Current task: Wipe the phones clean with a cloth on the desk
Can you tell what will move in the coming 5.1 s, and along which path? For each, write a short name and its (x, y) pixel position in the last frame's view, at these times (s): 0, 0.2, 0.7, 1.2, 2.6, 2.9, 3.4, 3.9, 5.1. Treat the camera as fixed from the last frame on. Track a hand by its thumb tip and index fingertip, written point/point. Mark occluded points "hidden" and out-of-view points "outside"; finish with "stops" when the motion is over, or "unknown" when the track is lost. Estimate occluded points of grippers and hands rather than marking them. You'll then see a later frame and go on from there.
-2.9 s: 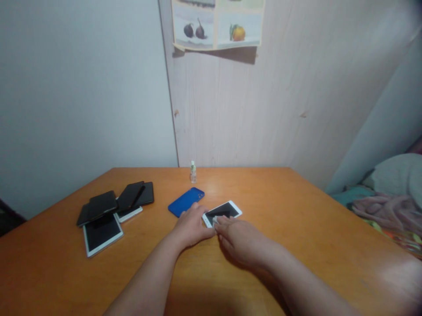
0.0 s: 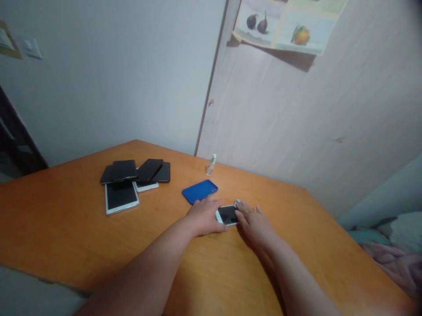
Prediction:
small white cleaning cloth: (237, 205) (243, 212) (244, 208) (244, 208) (241, 214) (240, 215) (241, 214) (239, 214) (226, 210)
right hand: (237, 214)/(234, 206) (243, 218)/(238, 213) (245, 216)/(240, 209) (245, 217)/(240, 208) (236, 227)/(234, 218) (240, 229)/(234, 218) (241, 229)/(233, 219) (240, 229)/(233, 218) (227, 221)/(223, 211)

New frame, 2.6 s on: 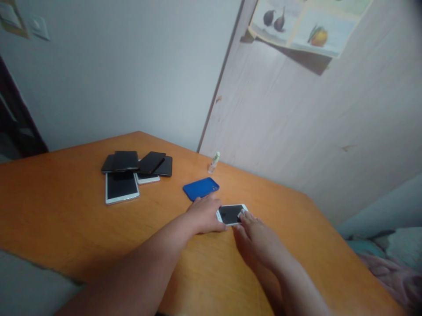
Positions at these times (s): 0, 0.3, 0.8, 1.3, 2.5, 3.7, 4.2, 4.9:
small white cleaning cloth: (242, 214) (240, 215) (242, 215) (240, 214) (226, 209) (221, 211) (221, 211) (229, 203)
left hand: (228, 228)/(221, 213) (228, 230)/(222, 212) (222, 228)/(222, 214) (222, 228)/(221, 215) (225, 227)/(223, 214) (224, 225)/(224, 193) stops
right hand: (236, 227)/(234, 218) (240, 229)/(234, 218) (241, 229)/(233, 219) (239, 229)/(233, 218) (228, 220)/(223, 210) (224, 218)/(218, 209) (224, 220)/(219, 209) (229, 213)/(226, 204)

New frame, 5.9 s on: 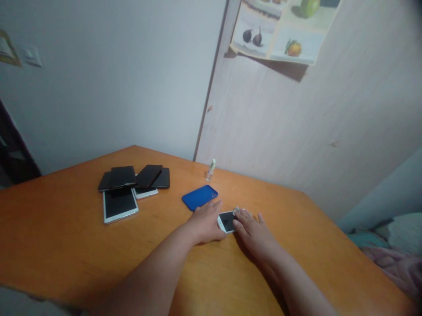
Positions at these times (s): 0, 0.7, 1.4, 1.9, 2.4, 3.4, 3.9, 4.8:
small white cleaning cloth: (236, 212) (221, 216) (244, 215) (244, 219) (243, 222) (240, 222) (237, 220) (236, 219)
left hand: (226, 235)/(224, 204) (224, 232)/(222, 201) (224, 236)/(223, 214) (225, 237)/(224, 220) stops
right hand: (234, 223)/(233, 213) (225, 223)/(219, 214) (239, 227)/(239, 216) (242, 234)/(238, 223) (242, 236)/(237, 228) (240, 236)/(235, 230) (239, 236)/(233, 226) (233, 231)/(229, 224)

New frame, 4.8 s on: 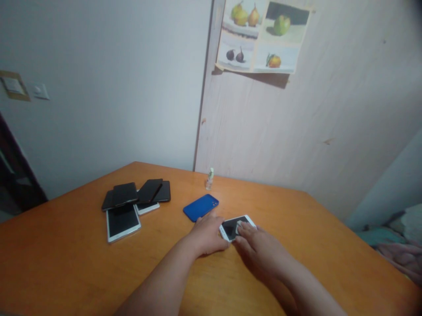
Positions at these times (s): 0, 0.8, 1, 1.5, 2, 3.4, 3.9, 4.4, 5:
small white cleaning cloth: (239, 226) (239, 223) (229, 226) (224, 227) (223, 228) (222, 226) (223, 226) (224, 226) (237, 219)
left hand: (230, 245)/(227, 230) (230, 245)/(226, 231) (231, 244)/(227, 231) (230, 243)/(227, 230) (230, 243)/(227, 223) (228, 241)/(224, 211) (228, 241)/(223, 210) (228, 243)/(224, 212) (230, 245)/(227, 222)
right hand: (236, 239)/(232, 232) (237, 235)/(233, 226) (231, 241)/(226, 229) (228, 242)/(222, 228) (229, 239)/(222, 228) (225, 234)/(218, 226) (226, 234)/(219, 225) (229, 235)/(223, 225) (237, 231)/(234, 222)

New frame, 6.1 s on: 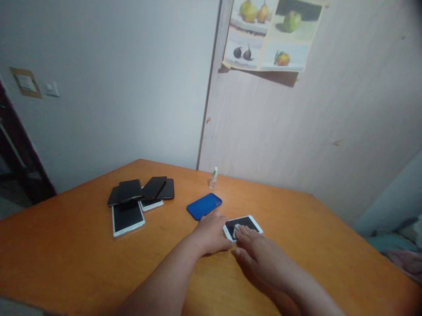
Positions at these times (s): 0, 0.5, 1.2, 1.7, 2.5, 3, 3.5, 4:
small white cleaning cloth: (237, 229) (233, 233) (250, 228) (249, 227) (242, 229) (244, 225) (242, 224) (243, 218)
right hand: (238, 249)/(234, 233) (238, 256)/(232, 236) (248, 244)/(245, 237) (246, 243)/(246, 236) (243, 246)/(241, 241) (243, 236)/(243, 233) (242, 236)/(240, 232) (241, 231)/(238, 221)

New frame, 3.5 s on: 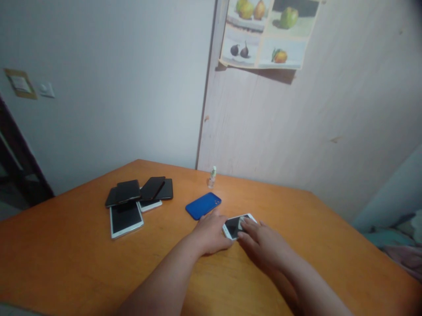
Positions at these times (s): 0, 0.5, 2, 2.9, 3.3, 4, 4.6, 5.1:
right hand: (242, 235)/(240, 231) (241, 229)/(238, 219) (237, 229)/(232, 218) (245, 223)/(238, 220) (250, 222)/(245, 221) (241, 227)/(233, 226) stops

